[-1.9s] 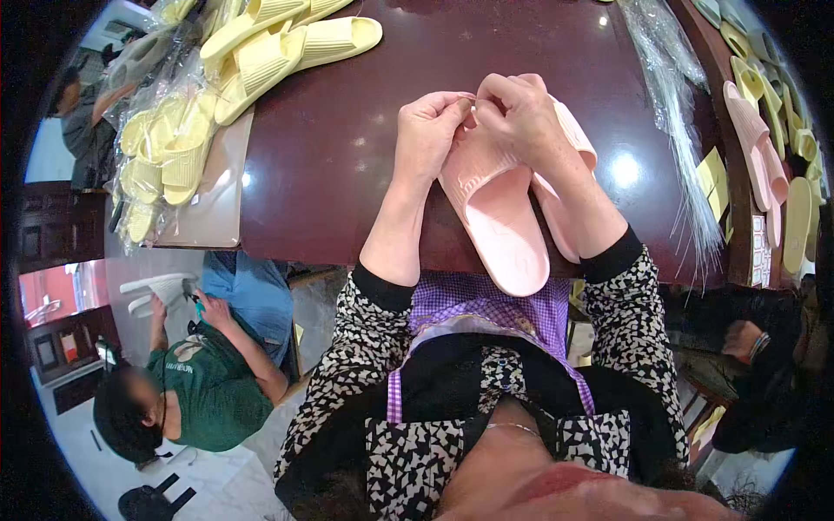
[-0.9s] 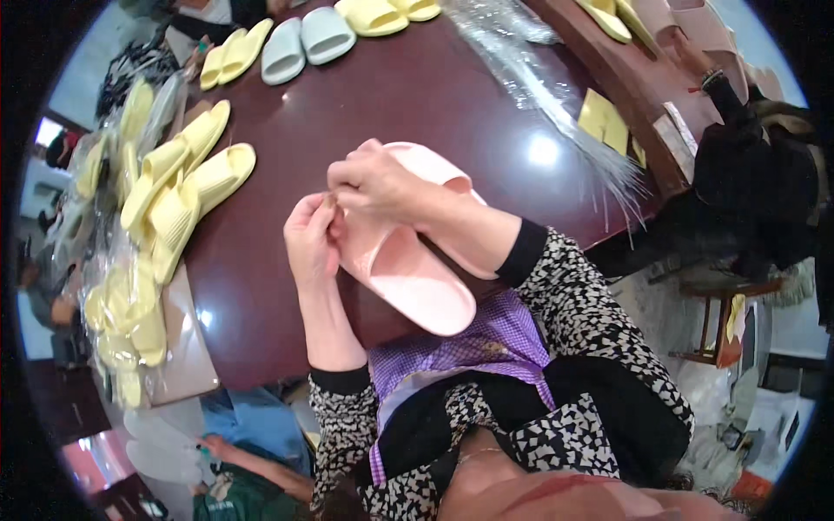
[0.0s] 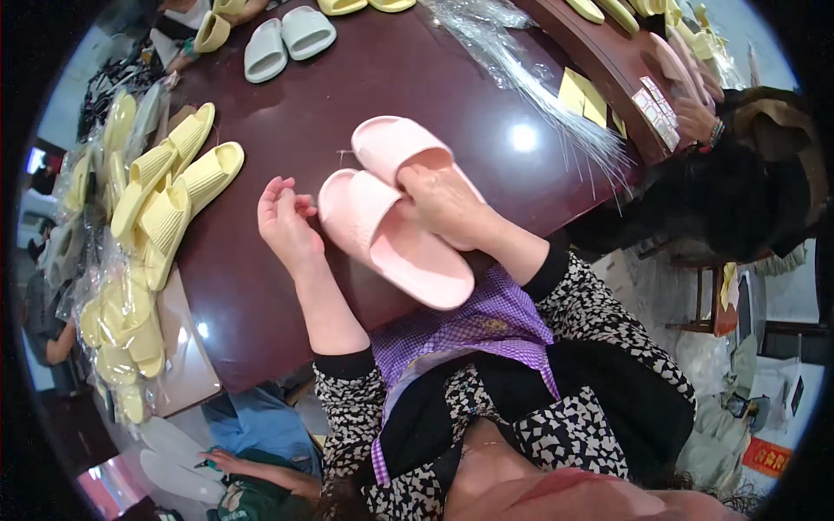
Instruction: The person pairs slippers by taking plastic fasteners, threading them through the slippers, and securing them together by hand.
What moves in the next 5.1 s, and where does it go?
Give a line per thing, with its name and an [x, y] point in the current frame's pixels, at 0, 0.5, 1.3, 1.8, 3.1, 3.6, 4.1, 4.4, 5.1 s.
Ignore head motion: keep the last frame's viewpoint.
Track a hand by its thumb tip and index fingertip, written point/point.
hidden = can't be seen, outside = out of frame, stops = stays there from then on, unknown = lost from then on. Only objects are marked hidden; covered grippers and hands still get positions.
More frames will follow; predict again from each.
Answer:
pair of pink slippers: [407, 211] [597, 62] [628, 52] stops
thin clear plastic fastener: hidden hidden [529, 102] [520, 125] [467, 153] [469, 161] hidden hidden hidden
flat cardboard sheet: hidden [580, 296] [580, 296] [580, 296] [580, 296] [598, 286] [610, 275] hidden hidden
left hand: [287, 187]/[280, 178] [296, 184]/[292, 176] [317, 176]/[315, 167] [374, 178]/[370, 166] [469, 178]/[474, 173] [466, 185]/[473, 180] [467, 174]/[468, 171] [480, 187]/[480, 187] [492, 192]/[488, 192]
right hand: [405, 201]/[409, 189] [618, 59]/[609, 49] [532, 100]/[540, 101] [524, 129]/[523, 125] [535, 307]/[527, 311] [560, 301]/[543, 291] [556, 269]/[555, 276] [566, 240]/[581, 237] [473, 203]/[480, 200]

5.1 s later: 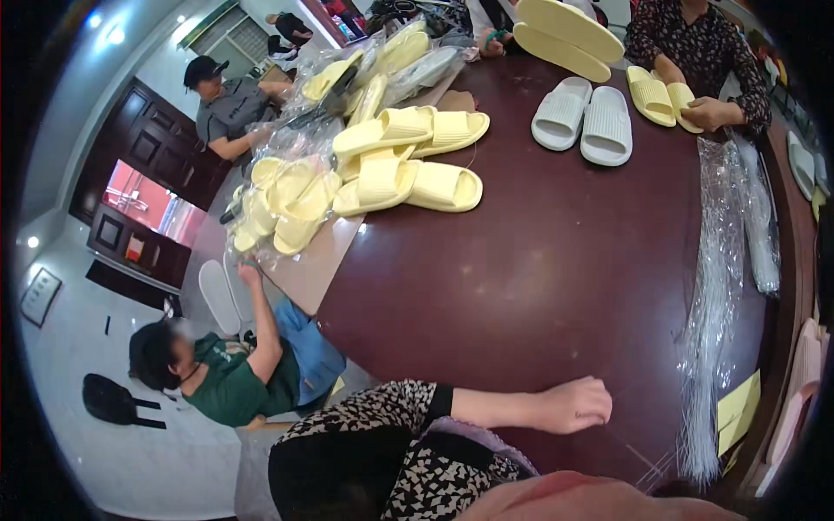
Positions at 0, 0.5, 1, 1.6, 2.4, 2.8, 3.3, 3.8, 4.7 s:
pair of light grey slippers: [227, 292] [227, 292] [227, 292] [227, 292] [227, 292] [227, 292] [227, 292] [411, 280] [544, 408]
thin clear plastic fastener: hidden [631, 393] [618, 391] [599, 388] [471, 340] [524, 411] [605, 377] [651, 369] [605, 444]
left hand: [598, 423]/[596, 420] [596, 432]/[597, 430] [598, 426]/[598, 426] [588, 374]/[594, 379] [471, 357]/[477, 359] [507, 384]/[512, 384] [421, 329]/[407, 307] [400, 271]/[399, 265] [573, 465]/[583, 471]
right hand: [606, 382]/[614, 383] [594, 347]/[597, 347] [597, 389]/[596, 387] [660, 445]/[687, 417] [696, 299]/[710, 277] [594, 361]/[588, 336] [627, 356]/[616, 354] [643, 375]/[635, 363] [647, 418]/[648, 406]

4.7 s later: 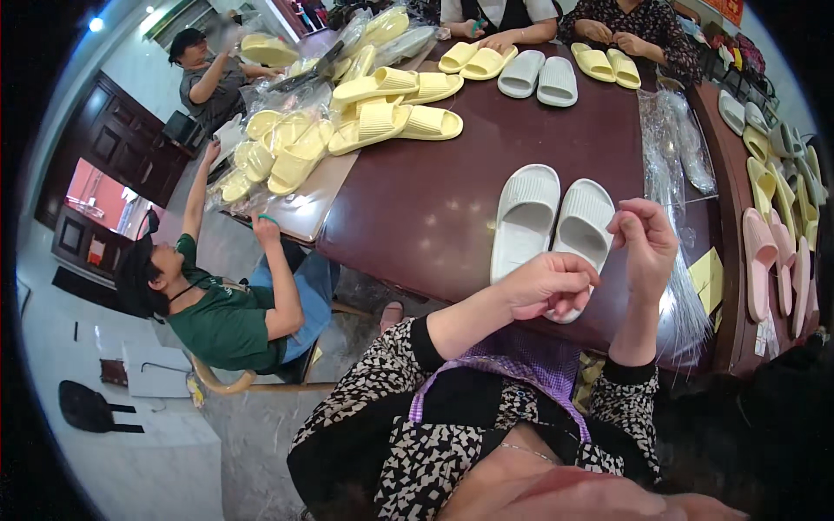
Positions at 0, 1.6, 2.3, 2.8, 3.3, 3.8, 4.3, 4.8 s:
thin clear plastic fastener: [605, 247] [610, 220] [568, 182] [534, 183] [548, 175] [555, 188] [547, 188] [544, 189]
left hand: [586, 281]/[596, 286] [548, 250]/[546, 249] [543, 236]/[542, 231] [543, 228]/[544, 223] [534, 194]/[537, 179] [545, 181]/[547, 181] stops
right hand: [626, 212]/[623, 203] [619, 224]/[622, 226] [580, 160]/[579, 159] [532, 165]/[533, 166] [557, 170]/[555, 171] [564, 179]/[562, 177] [555, 189]/[554, 186] [551, 191]/[552, 188]

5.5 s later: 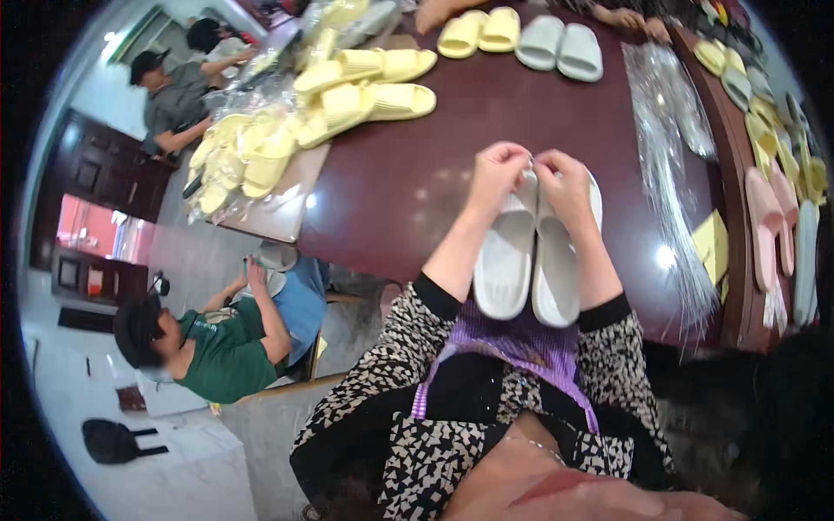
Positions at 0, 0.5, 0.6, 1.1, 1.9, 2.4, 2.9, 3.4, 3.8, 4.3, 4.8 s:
pair of light grey slippers: [534, 244] [534, 244] [534, 244] [534, 244] [530, 240] [528, 238] [537, 235] [601, 234] [788, 219] hidden hidden
left hand: [525, 156]/[527, 156] [528, 160]/[528, 160] [528, 161]/[528, 161] [516, 153]/[510, 127] [372, 212]/[304, 67] [420, 226]/[423, 206] [441, 249]/[442, 239] [433, 249]/[438, 240] stops
right hand: [538, 164]/[539, 160] [538, 163]/[539, 162] [539, 163]/[540, 161] [550, 160]/[548, 151] [543, 223]/[549, 219] [534, 221]/[551, 224] [560, 226]/[572, 228] [597, 231]/[606, 228] unknown

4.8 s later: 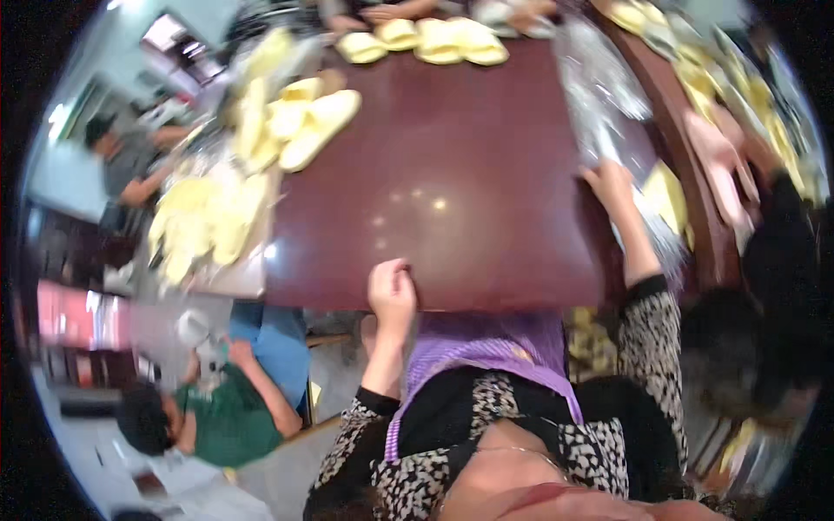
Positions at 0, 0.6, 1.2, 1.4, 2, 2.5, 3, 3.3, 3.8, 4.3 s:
thin clear plastic fastener: hidden [589, 156] [591, 156] [586, 156] [566, 165] [483, 146] [407, 172] [473, 198] [501, 227] [502, 230]
left hand: [397, 272]/[398, 264] [405, 268]/[405, 260] [408, 264]/[407, 257] [449, 243]/[446, 233] [567, 169]/[568, 171] [449, 131]/[452, 131] [395, 164]/[402, 161] [474, 201]/[483, 200] [447, 243]/[455, 241] [419, 241]/[428, 235]
right hand: [582, 170]/[594, 171] [590, 157]/[599, 159] [599, 155]/[600, 151] [593, 157]/[592, 150] [575, 177]/[576, 169] [589, 178]/[587, 175] [567, 171]/[560, 164] [508, 179]/[491, 181] [505, 189]/[491, 192] [499, 216]/[487, 219]

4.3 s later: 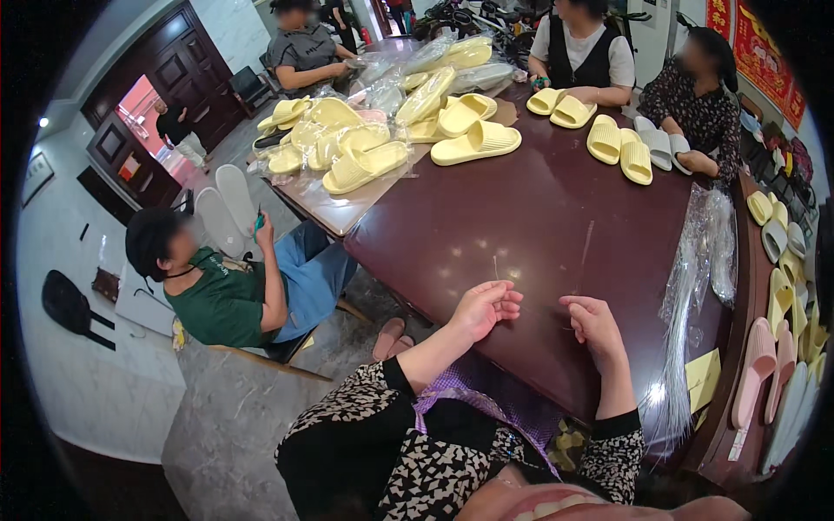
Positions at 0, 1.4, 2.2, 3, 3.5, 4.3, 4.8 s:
thin clear plastic fastener: [568, 319] [591, 313] [592, 314] [593, 313] [592, 306] [590, 292] [564, 300]
left hand: [501, 285]/[510, 285] [479, 286]/[483, 280] [484, 300]/[488, 292] [488, 306]/[493, 299] [489, 309]/[494, 300] [461, 285]/[462, 270] [474, 294]/[477, 280]
right hand: [573, 306]/[563, 303] [598, 287]/[589, 284] [598, 287]/[589, 285] [601, 287]/[590, 285] [601, 290]/[594, 281] [622, 279]/[619, 280] [593, 281]/[589, 279]

